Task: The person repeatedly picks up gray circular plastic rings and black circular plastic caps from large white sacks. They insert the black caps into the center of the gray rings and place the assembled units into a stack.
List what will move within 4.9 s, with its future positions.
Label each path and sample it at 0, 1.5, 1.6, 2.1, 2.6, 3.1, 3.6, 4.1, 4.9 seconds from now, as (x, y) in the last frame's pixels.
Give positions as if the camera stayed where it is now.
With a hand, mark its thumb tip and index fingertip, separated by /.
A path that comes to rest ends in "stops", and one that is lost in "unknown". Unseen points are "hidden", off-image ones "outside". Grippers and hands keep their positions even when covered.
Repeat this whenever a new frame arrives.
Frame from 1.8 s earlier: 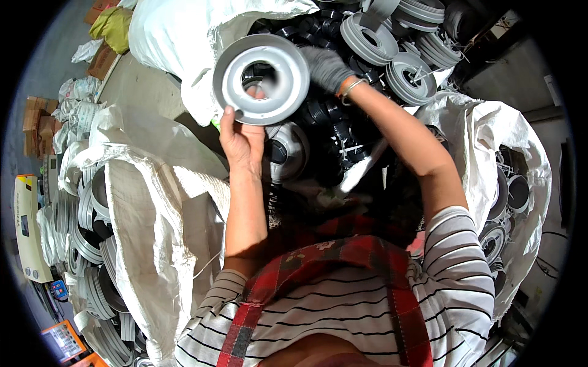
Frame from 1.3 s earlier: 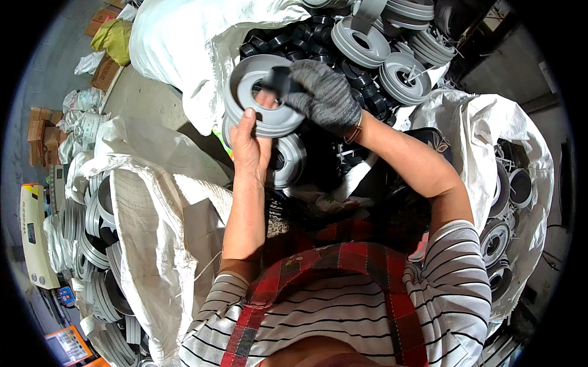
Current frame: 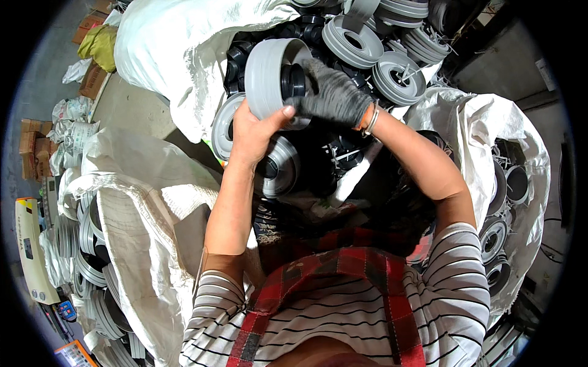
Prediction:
gray plastic ring: (278, 83) (215, 92) stops
gray plastic ring: (353, 41) (268, 79) (267, 80) (279, 91) (279, 88) (280, 103) (281, 82) (214, 70) (211, 74)
gray plastic ring: hidden (353, 41) (353, 41) (353, 41) (353, 41) (353, 41) (353, 41) (353, 36) (246, 79)
black plastic cap: (293, 82) (212, 90) (212, 90) (212, 90) (212, 90) (212, 90) (212, 90) hidden hidden
black plastic cap: hidden (279, 69) (275, 73) (290, 93) (292, 84) (292, 105) (302, 83) (210, 65) (206, 72)
left hand: (292, 107)/(281, 94) (248, 83)/(258, 75) (255, 85)/(263, 74) (268, 95)/(273, 82) (281, 103)/(278, 88) (271, 103)/(276, 90) (299, 117)/(280, 96) (238, 78)/(213, 64) (253, 81)/(252, 73)
right hand: (292, 97)/(301, 86) (286, 86)/(288, 60) (278, 93)/(284, 75) (297, 109)/(279, 70) (286, 106)/(292, 65) (296, 120)/(279, 93) (294, 109)/(288, 76) (344, 54)/(347, 46) (291, 60)/(303, 45)

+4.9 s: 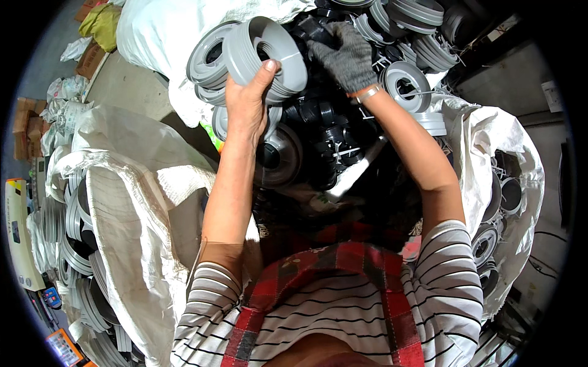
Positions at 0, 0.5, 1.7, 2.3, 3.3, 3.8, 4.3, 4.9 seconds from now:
gray plastic ring: (266, 60) (302, 78) (303, 70) (233, 11) (206, 35) stops
gray plastic ring: (405, 87) (405, 87) (405, 87) (417, 86) (265, 42) (302, 64) (313, 81) (313, 68)
black plastic cap: (317, 32) (307, 81) (311, 75) hidden hidden hidden hidden hidden
black plastic cap: hidden hidden hidden hidden hidden (314, 62) (322, 87) (327, 74)
left hand: (269, 64)/(266, 56) (290, 80)/(292, 70) (312, 98)/(298, 88) (248, 56)/(216, 22) (289, 63)/(278, 51) (296, 66)/(298, 58) (307, 82)/(310, 77) (314, 98)/(306, 82)
right hand: (306, 49)/(320, 36) (305, 99)/(304, 53) (311, 102)/(303, 79) (360, 69)/(368, 73) (323, 52)/(324, 47) (314, 81)/(317, 54) (316, 100)/(317, 63) (313, 93)/(322, 57)

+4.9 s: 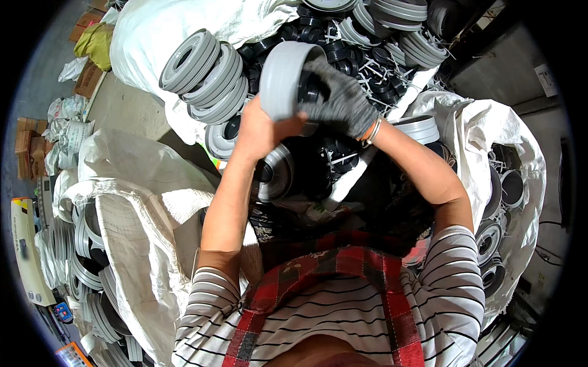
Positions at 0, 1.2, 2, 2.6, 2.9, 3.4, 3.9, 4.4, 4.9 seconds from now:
gray plastic ring: (293, 86) (300, 82) (299, 98) (295, 88) (291, 87) (164, 39) (192, 32) stops
gray plastic ring: (416, 130) (416, 130) (416, 130) (416, 130) (416, 130) (402, 131) (340, 117) (255, 113) (282, 107)
left hand: (298, 115)/(290, 99) (315, 116)/(303, 101) (302, 113)/(301, 95) (310, 115)/(299, 100) (309, 110)/(298, 95) (190, 52)/(155, 29) (284, 99)/(303, 107) (266, 95)/(267, 90) (276, 102)/(284, 94)
right hand: (298, 109)/(304, 71) (309, 112)/(311, 78) (311, 121)/(305, 75) (308, 106)/(313, 82) (308, 108)/(308, 79) (371, 119)/(378, 93) (355, 155)/(348, 112) (323, 71)/(323, 60) (292, 112)/(297, 73)

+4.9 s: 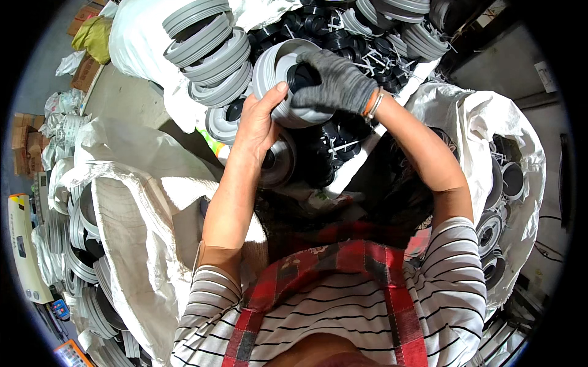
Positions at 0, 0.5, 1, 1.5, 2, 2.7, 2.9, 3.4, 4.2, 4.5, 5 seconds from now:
gray plastic ring with black center: (273, 158) (273, 158) (273, 158) (273, 158) (273, 158) (273, 158) (273, 158) (273, 158) (270, 153) (286, 167) hidden
gray plastic ring with black center: (231, 114) (231, 114) (231, 114) (231, 114) (231, 114) (231, 114) (231, 114) (231, 114) (266, 97) (280, 93) hidden
gray plastic ring: (221, 86) (221, 86) (221, 86) (223, 88) (245, 82) (250, 49) (147, 96) hidden hidden hidden hidden
gray plastic ring: (216, 61) (216, 61) (216, 61) (216, 61) (240, 57) (253, 25) (123, 68) hidden hidden hidden hidden
gray plastic ring: (199, 41) (199, 41) (199, 41) (199, 41) (216, 38) outside (65, 34) hidden hidden hidden hidden
gray plastic ring: (196, 16) (196, 16) (196, 16) (196, 16) (207, 14) outside hidden hidden hidden hidden hidden
gray plastic ring: (293, 83) (299, 83) (278, 82) outside (176, 1) hidden hidden hidden hidden hidden hidden
left hand: (282, 85)/(289, 79) (294, 96)/(295, 83) (301, 98)/(283, 63) (186, 94)/(185, 97) (215, 91)/(210, 87) (222, 71)/(194, 66) (99, 166)/(96, 133) unknown
right hand: (297, 96)/(302, 59) (302, 94)/(299, 61) (299, 100)/(308, 59) outside outside outside unknown

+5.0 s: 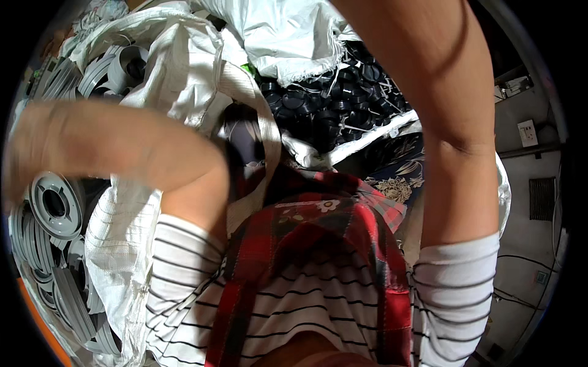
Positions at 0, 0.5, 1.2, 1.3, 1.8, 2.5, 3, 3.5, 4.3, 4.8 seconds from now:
gray plastic ring: (396, 16) (396, 16) (392, 13) (394, 17) (393, 43) (346, 40) (346, 26) (344, 31) (341, 27) (351, 30)
right hand: outside (352, 96)/(355, 90) (381, 29)/(387, 19) (390, 31)/(390, 19) (389, 63)/(390, 53) (382, 54)/(385, 52) (350, 39)/(348, 49) (342, 56)/(340, 49) (337, 57)/(345, 60) (351, 52)/(357, 39)

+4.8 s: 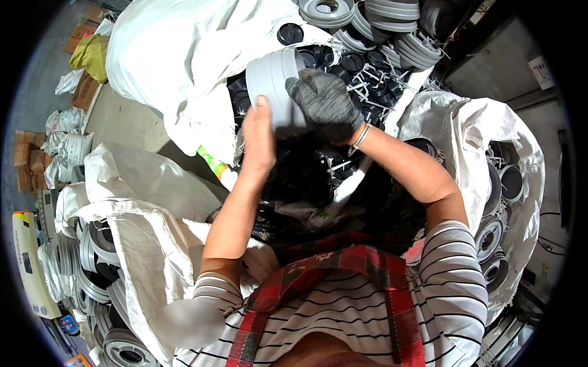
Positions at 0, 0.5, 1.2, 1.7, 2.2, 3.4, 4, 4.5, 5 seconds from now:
gray plastic ring: (266, 95) (265, 98) (259, 104) (274, 90) (268, 86) (207, 94) (283, 96) (288, 97) (248, 77)
gray plastic ring: (291, 91) (292, 94) (288, 98) (304, 85) (314, 84) (364, 60) stops
black plastic cap: (290, 34) (290, 34) (290, 34) (290, 34) (290, 34) (290, 39) (297, 91) (302, 92) (237, 70)
left hand: (259, 96)/(274, 90) (244, 89)/(268, 86) (237, 91)/(262, 85) (277, 101)/(273, 100) (290, 110)/(261, 92) (214, 84)/(216, 83) (267, 93)/(279, 90) (281, 99)/(285, 94) (276, 109)/(244, 79)
right hand: (289, 109)/(286, 84) (285, 125)/(276, 106) (277, 133)/(271, 119) (301, 85)/(294, 66) (321, 78)/(311, 64) (288, 47)/(289, 21) (305, 110)/(299, 66) (305, 111)/(296, 81) (322, 66)/(329, 70)

